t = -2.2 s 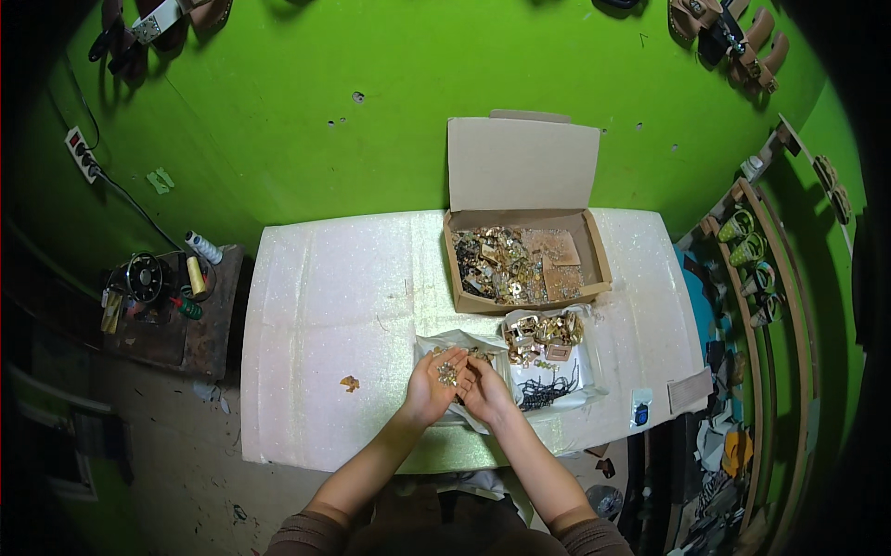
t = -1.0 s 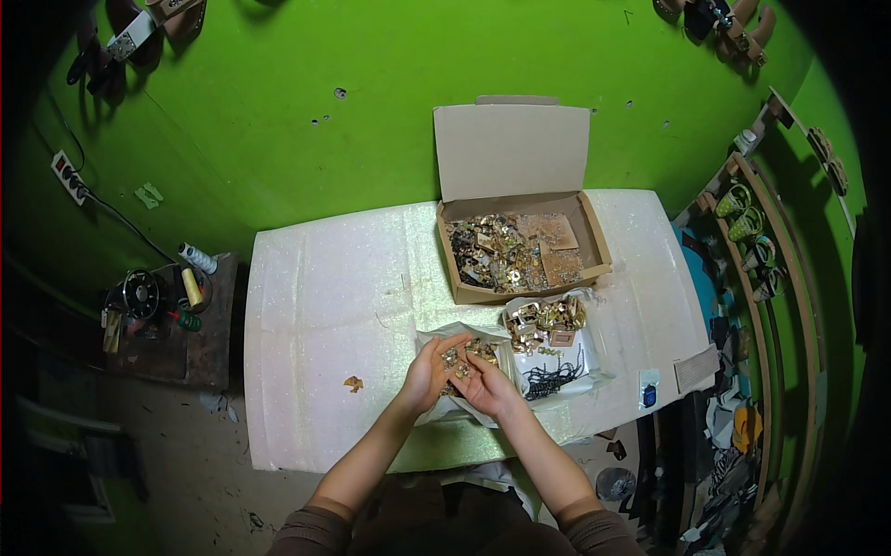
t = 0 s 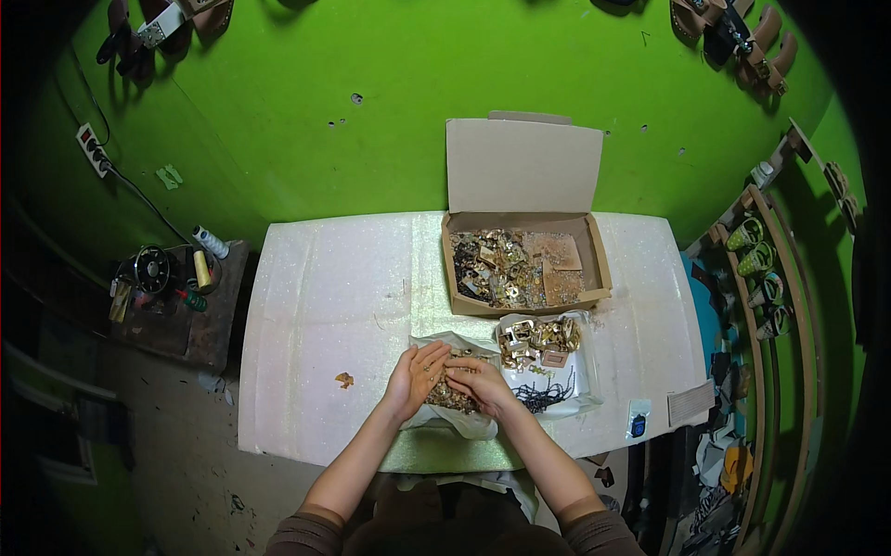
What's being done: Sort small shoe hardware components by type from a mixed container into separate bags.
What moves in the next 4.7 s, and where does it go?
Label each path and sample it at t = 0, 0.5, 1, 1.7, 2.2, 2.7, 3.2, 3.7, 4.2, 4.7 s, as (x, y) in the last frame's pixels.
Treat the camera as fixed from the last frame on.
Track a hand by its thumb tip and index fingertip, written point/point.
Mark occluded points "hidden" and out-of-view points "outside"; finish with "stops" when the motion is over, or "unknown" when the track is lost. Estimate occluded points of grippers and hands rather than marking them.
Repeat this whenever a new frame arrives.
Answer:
handful of gold buckles and studs: hidden hidden hidden hidden hidden (491, 250) (489, 258) (500, 271) (506, 282) (496, 309)
left hand: (414, 346)/(440, 342) (423, 347)/(448, 342) (436, 354)/(449, 345) (493, 292)/(504, 286) (485, 244)/(493, 244) (481, 240)/(489, 240) (472, 243)/(482, 244) (488, 252)/(505, 244) (494, 265)/(506, 258) (484, 292)/(498, 282)
right hand: (453, 371)/(449, 363) (467, 381)/(460, 352) (476, 396)/(455, 363) (526, 322)/(518, 318) (519, 254)/(516, 247) (495, 260)/(501, 252) (524, 251)/(524, 245) (523, 241)/(512, 238) (538, 259)/(527, 256) (530, 290)/(526, 284)

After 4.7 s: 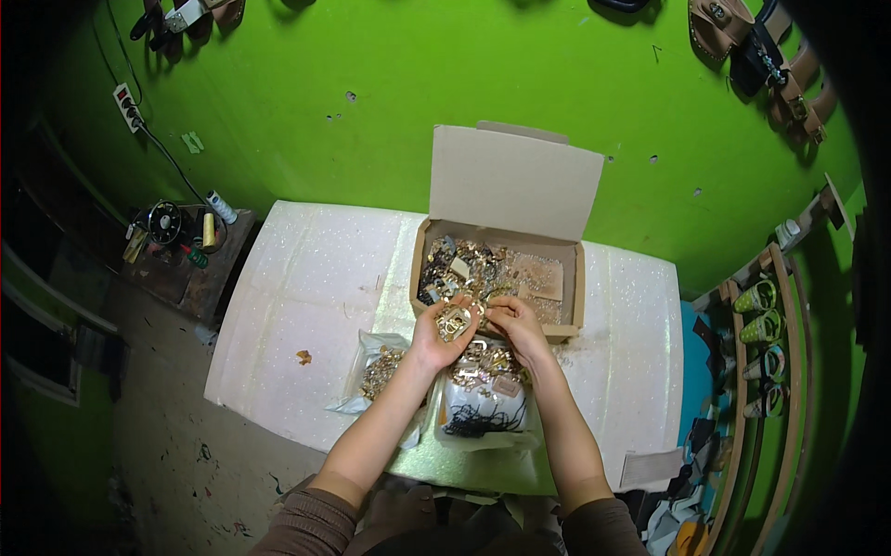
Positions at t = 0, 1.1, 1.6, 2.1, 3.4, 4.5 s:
handful of gold buckles and studs: (452, 322) (377, 383) (378, 375) (376, 372) (422, 380) (402, 380)
left hand: (445, 304)/(460, 296) (380, 360)/(403, 355) (380, 356)/(399, 356) (376, 352)/(389, 354) (414, 364)/(430, 352) (400, 359)/(420, 346)
right hand: (491, 311)/(490, 304) (388, 393)/(384, 375) (384, 391)/(380, 369) (381, 372)/(383, 362) (472, 364)/(465, 349) (420, 376)/(423, 370)

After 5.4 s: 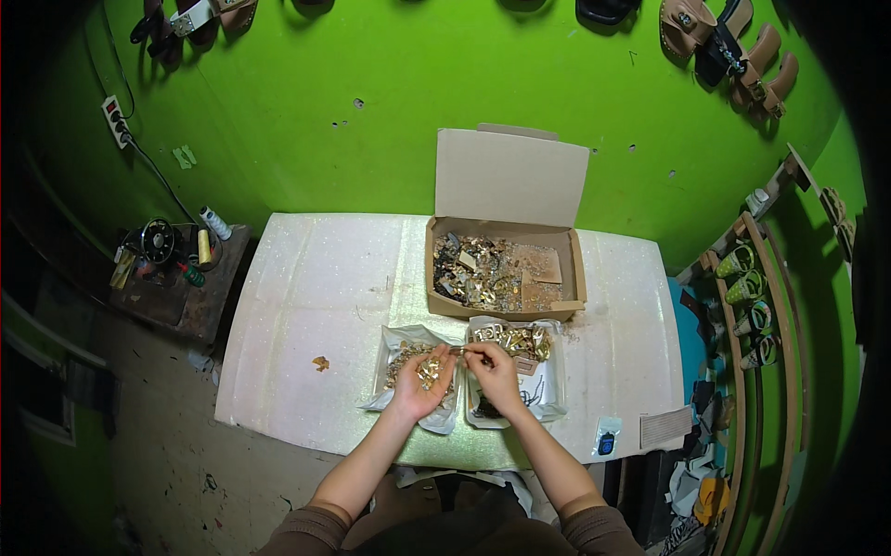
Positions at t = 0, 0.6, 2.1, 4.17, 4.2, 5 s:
handful of gold buckles and studs: (429, 370) (434, 372) (406, 366) (460, 369) (459, 369) (443, 368)
left hand: (428, 355)/(441, 349) (431, 357)/(442, 346) (405, 353)/(427, 346) (453, 356)/(469, 340) (452, 356)/(467, 341) (437, 357)/(450, 341)
right hand: (472, 356)/(468, 348) (484, 353)/(476, 345) (425, 362)/(422, 356) (497, 346)/(496, 340) (492, 349)/(491, 343) (470, 362)/(468, 356)

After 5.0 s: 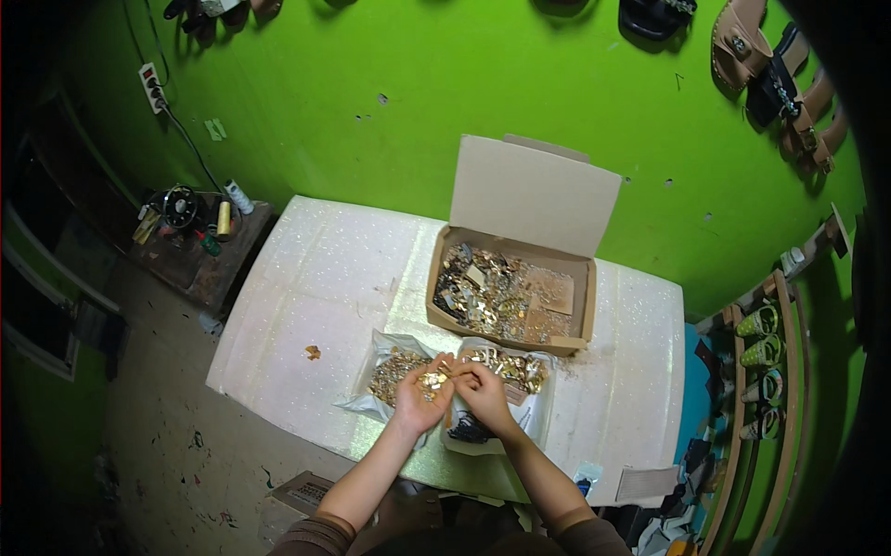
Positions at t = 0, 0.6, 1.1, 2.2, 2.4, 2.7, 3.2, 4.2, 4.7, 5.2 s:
handful of gold buckles and studs: (432, 381) (441, 380) (427, 381) (393, 388) (392, 388) (390, 385) (410, 388) (400, 388) (372, 376) (374, 372)
left hand: (428, 369)/(444, 356) (440, 365)/(456, 353) (426, 365)/(446, 352) (396, 364)/(413, 364) (393, 366)/(408, 367) (393, 364)/(408, 365) (411, 369)/(431, 366) (400, 365)/(426, 357) (374, 356)/(400, 346) (376, 351)/(401, 343)
right hand: (458, 382)/(457, 375) (508, 368)/(505, 363) (502, 371)/(502, 363) (392, 378)/(400, 372) (398, 370)/(407, 367) (406, 366)/(411, 366) (447, 379)/(457, 365) (425, 384)/(428, 374) (430, 376)/(430, 369) (422, 377)/(420, 370)

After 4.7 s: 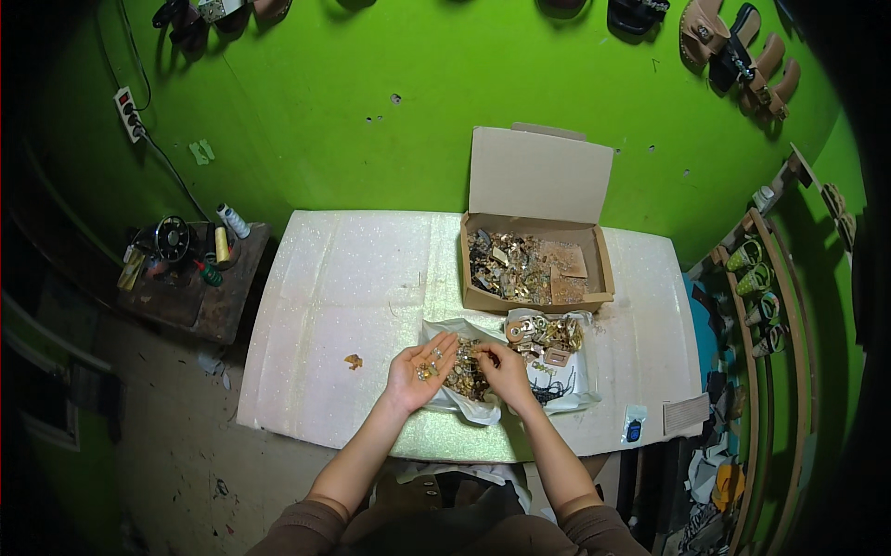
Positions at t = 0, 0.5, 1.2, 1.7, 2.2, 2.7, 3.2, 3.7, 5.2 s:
handful of gold buckles and studs: (426, 370) (427, 366) (430, 368) (431, 369) (434, 365) (442, 360) hidden hidden hidden
left hand: (425, 349)/(446, 334) (425, 343)/(447, 331) (428, 346)/(449, 333) (428, 347)/(449, 334) (432, 341)/(455, 341) (437, 335)/(461, 343) (446, 331)/(464, 338) (484, 323)/(497, 323) (505, 258)/(514, 263)
right hand: (483, 355)/(480, 349) (477, 357)/(471, 352) (455, 367)/(456, 359) (460, 364)/(462, 358) (479, 354)/(474, 346) (472, 360)/(468, 351) (465, 362)/(461, 346) (507, 351)/(498, 335) (540, 262)/(538, 261)

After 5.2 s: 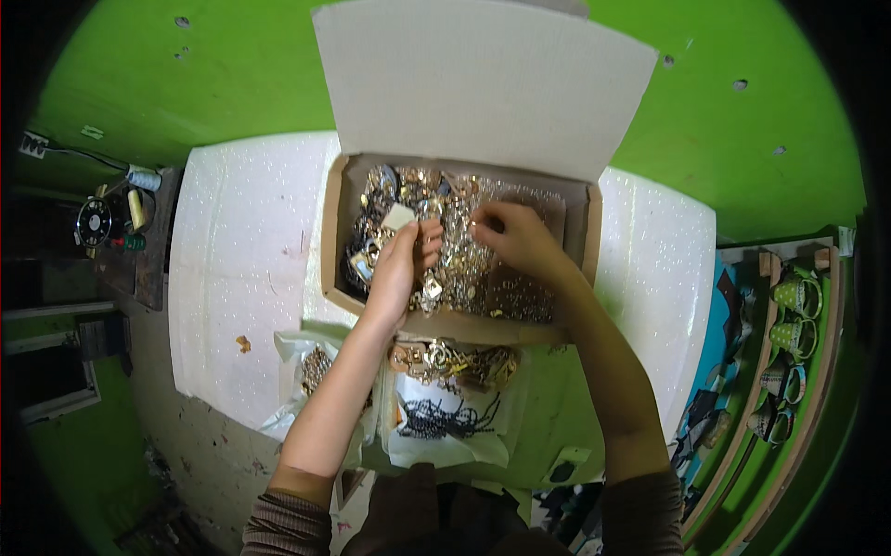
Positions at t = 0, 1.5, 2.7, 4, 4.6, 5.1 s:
left hand: (410, 226)/(434, 225) (391, 231)/(423, 221) (394, 222)/(417, 210) (388, 232)/(408, 220) (388, 230)/(412, 219) (406, 233)/(429, 230)
right hand: (477, 232)/(478, 226) (482, 270)/(484, 261) (468, 253)/(467, 230) (464, 311)/(458, 260) (470, 286)/(465, 275) (425, 238)/(421, 242)

